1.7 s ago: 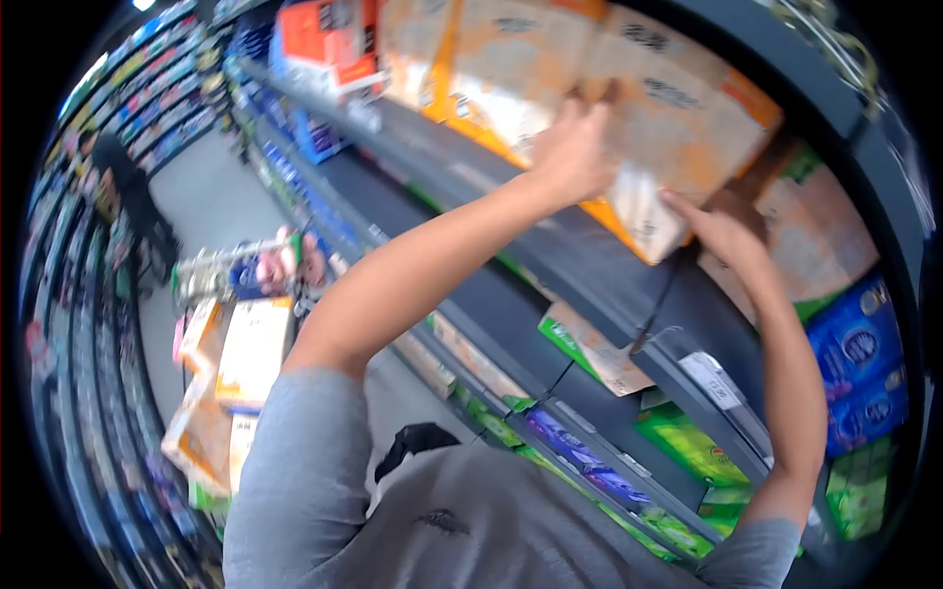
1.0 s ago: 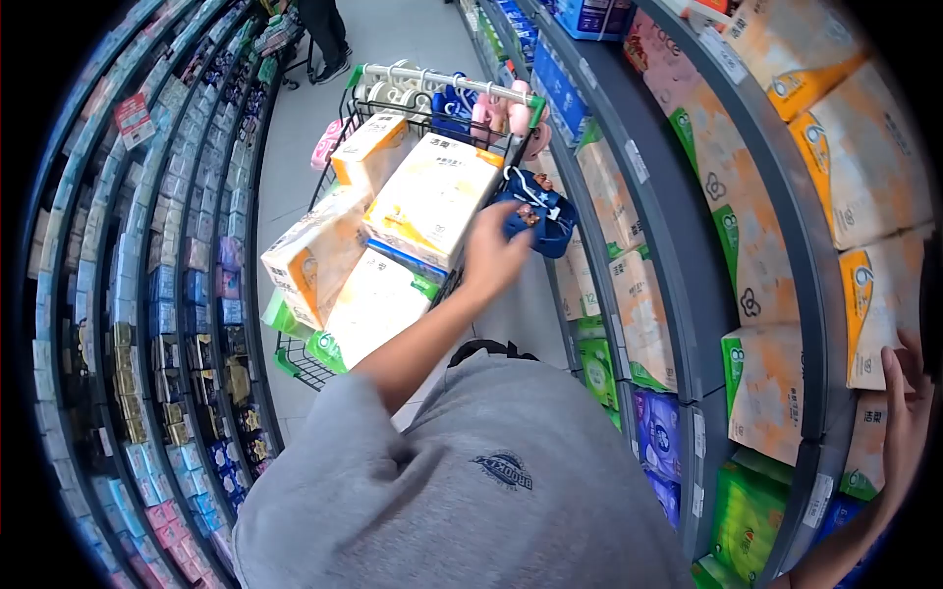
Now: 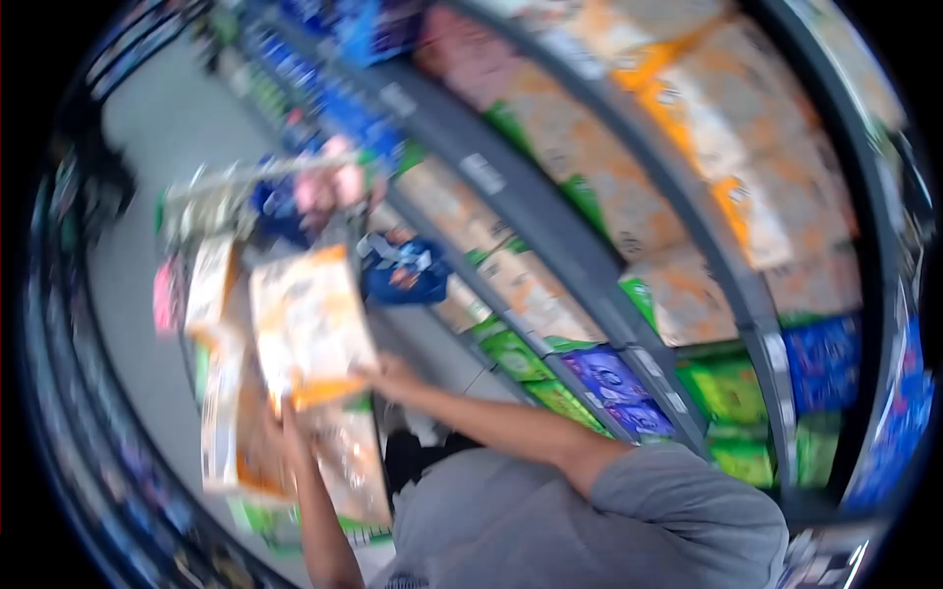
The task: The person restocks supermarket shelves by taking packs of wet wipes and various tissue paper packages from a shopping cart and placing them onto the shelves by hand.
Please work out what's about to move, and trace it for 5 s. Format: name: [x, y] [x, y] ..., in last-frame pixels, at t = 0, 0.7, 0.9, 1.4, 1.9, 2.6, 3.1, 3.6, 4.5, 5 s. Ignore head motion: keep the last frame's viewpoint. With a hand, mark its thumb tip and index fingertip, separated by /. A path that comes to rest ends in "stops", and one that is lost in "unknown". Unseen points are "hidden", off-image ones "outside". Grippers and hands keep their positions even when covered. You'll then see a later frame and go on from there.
orange and cream tissue pack: [312, 327] [312, 364] [353, 332] [469, 321] [674, 41] outside [615, 3] [619, 3] [582, 19] [582, 19]
orange and cream tissue pack: [236, 424] [236, 424] [236, 424] [236, 424] hidden hidden hidden hidden [230, 447] [227, 441]
left hand: [283, 399]/[282, 393] [267, 414]/[291, 388] [244, 365]/[285, 326] [372, 288]/[410, 260] [505, 16]/[523, 4] outside outside [595, 22]/[579, 4] [206, 435]/[174, 425] [230, 471]/[189, 429]
right hand: [353, 369]/[363, 360] [377, 430]/[379, 380] [484, 450]/[469, 348] [558, 398]/[571, 308] [793, 278]/[881, 204] [694, 75]/[772, 60] [659, 39]/[692, 56] [638, 41]/[643, 60] [463, 338]/[463, 324] [448, 386]/[443, 362]

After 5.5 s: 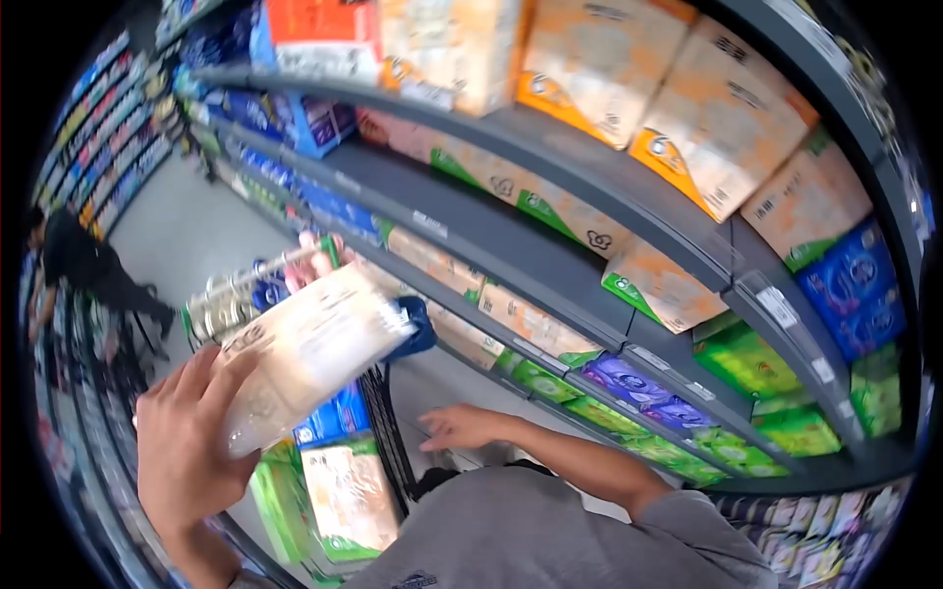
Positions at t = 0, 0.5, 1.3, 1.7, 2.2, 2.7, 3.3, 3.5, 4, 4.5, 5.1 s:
orange and cream tissue pack: [309, 358] [632, 73] [586, 86] [597, 65] [584, 84] stops
orange and cream tissue pack: [235, 376] [235, 376] [235, 376] [235, 376] [235, 376] [235, 376] [253, 383] [251, 382] [192, 372] [312, 8] [801, 134]
left hand: [242, 441]/[243, 358] [575, 79]/outside [531, 56]/[518, 37] [549, 116]/[529, 66] [561, 185]/[560, 145] [329, 411]/[306, 392] [254, 382]/[212, 374] [254, 394]/[219, 380] [172, 392]/[133, 371] [108, 382]/[45, 310] [698, 137]/[685, 117]
right hand: [430, 449]/[426, 419] [687, 129]/[711, 102] [656, 125]/[677, 101] [621, 152]/[662, 121] [631, 174]/[633, 156] [594, 482]/[596, 479] [546, 422]/[546, 416] [522, 432]/[522, 427] [329, 463]/[327, 460] [436, 68]/[321, 55] [797, 220]/[809, 196]

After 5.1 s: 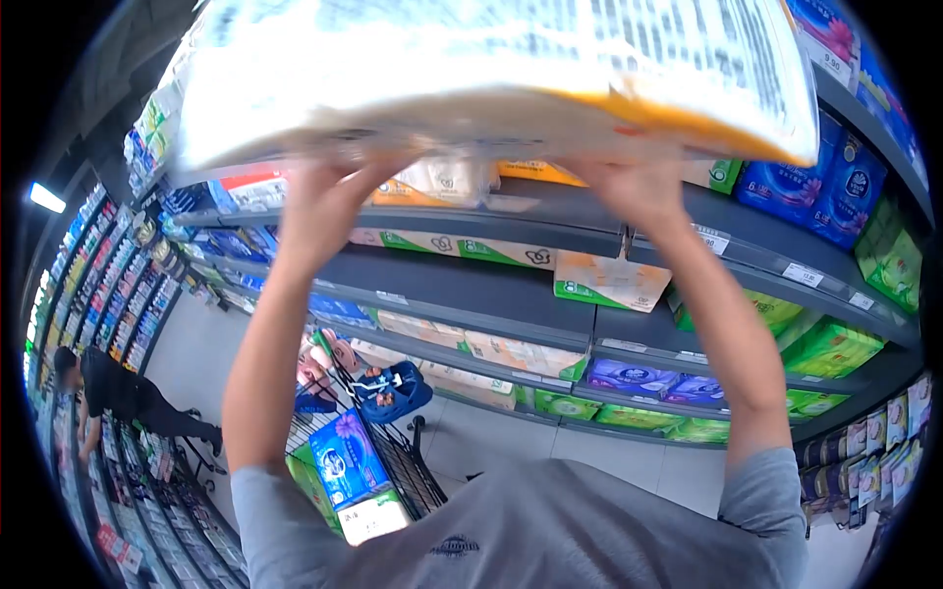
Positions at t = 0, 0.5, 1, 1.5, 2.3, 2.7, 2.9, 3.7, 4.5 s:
orange and cream tissue pack: [494, 81] [577, 104] [556, 113] [557, 159] stops
left hand: [395, 171]/[394, 159] [511, 173]/[508, 149] [492, 189]/[471, 147] [504, 253]/[504, 221] stops
right hand: [546, 154]/[557, 121] [603, 182]/[631, 137] [565, 152]/[592, 137] [656, 207]/[647, 199] [839, 268]/[830, 322] [850, 279]/[835, 328] [859, 297]/[840, 338] [863, 325]/[844, 355] [838, 315]/[826, 341]

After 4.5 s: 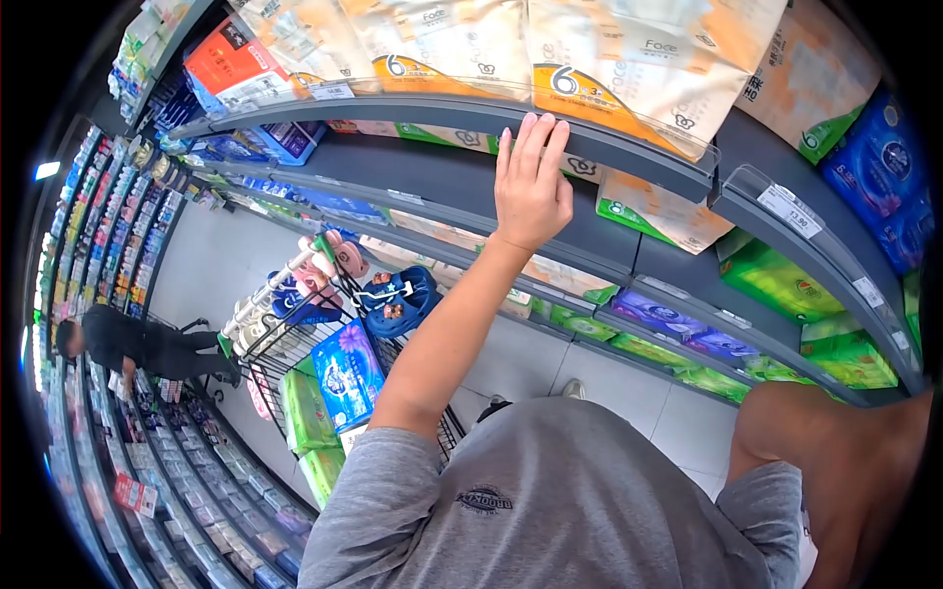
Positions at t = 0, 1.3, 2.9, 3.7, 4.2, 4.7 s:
green and cream tissue pack: hidden hidden [389, 471] [398, 469] [381, 475] [303, 413]
left hand: [551, 171]/[564, 127] [556, 174]/[565, 126] [363, 476]/[343, 472] [368, 481]/[374, 486] [366, 492]/[372, 489] [290, 492]/[252, 454]

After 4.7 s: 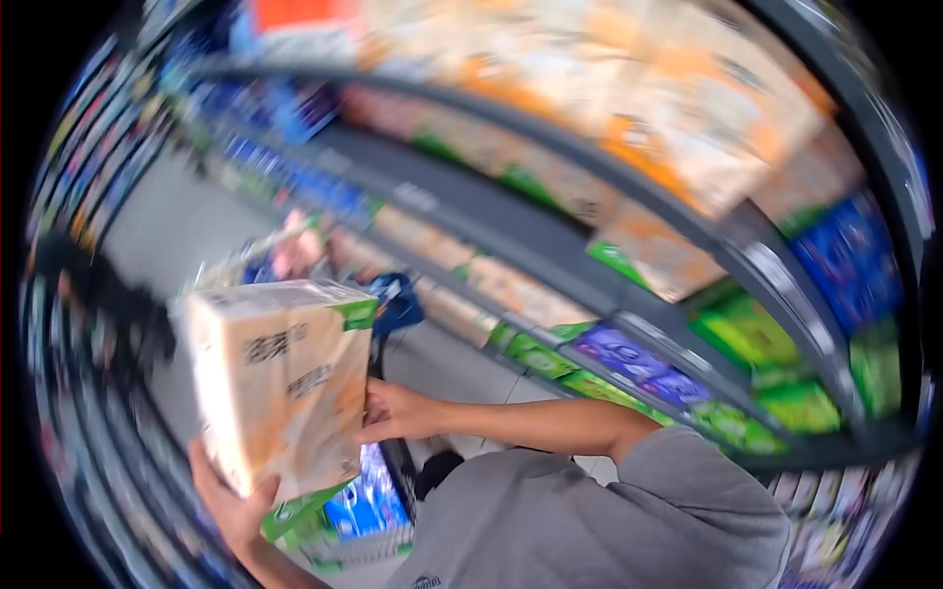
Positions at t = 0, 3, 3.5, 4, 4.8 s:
green and cream tissue pack: [287, 390] [804, 198] stops
left hand: [277, 482]/[224, 428] [389, 534]/[396, 547] [323, 538]/[342, 548] [290, 424]/[288, 430] [289, 406]/[300, 406]
right hand: [364, 442]/[347, 398] [550, 382]/[553, 381] [479, 461]/[480, 454] [628, 449]/[626, 448] [630, 565]/[628, 568]

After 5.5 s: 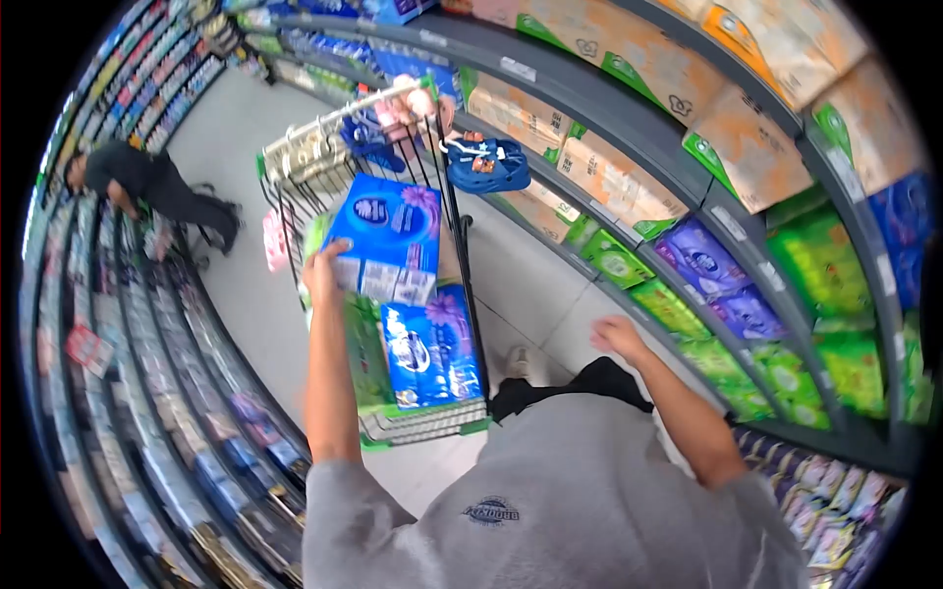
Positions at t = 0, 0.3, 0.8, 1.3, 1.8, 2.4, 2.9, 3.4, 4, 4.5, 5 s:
blue Vinda tissue pack: [386, 236] [417, 230] [885, 149] hidden [917, 238] hidden [914, 238] stops
left hand: [340, 246]/[336, 243] [311, 301]/[291, 266] [782, 255]/[800, 138] [906, 269]/[911, 255] [901, 247]/[897, 193] [905, 246]/[903, 227] [773, 423]/[765, 442] [751, 492]/[744, 524] [664, 385]/[660, 404] [428, 397]/[418, 401] [413, 366]/[410, 367]
right hand: [593, 331]/[592, 336] [479, 268]/[457, 275] [908, 300]/[904, 195] unknown

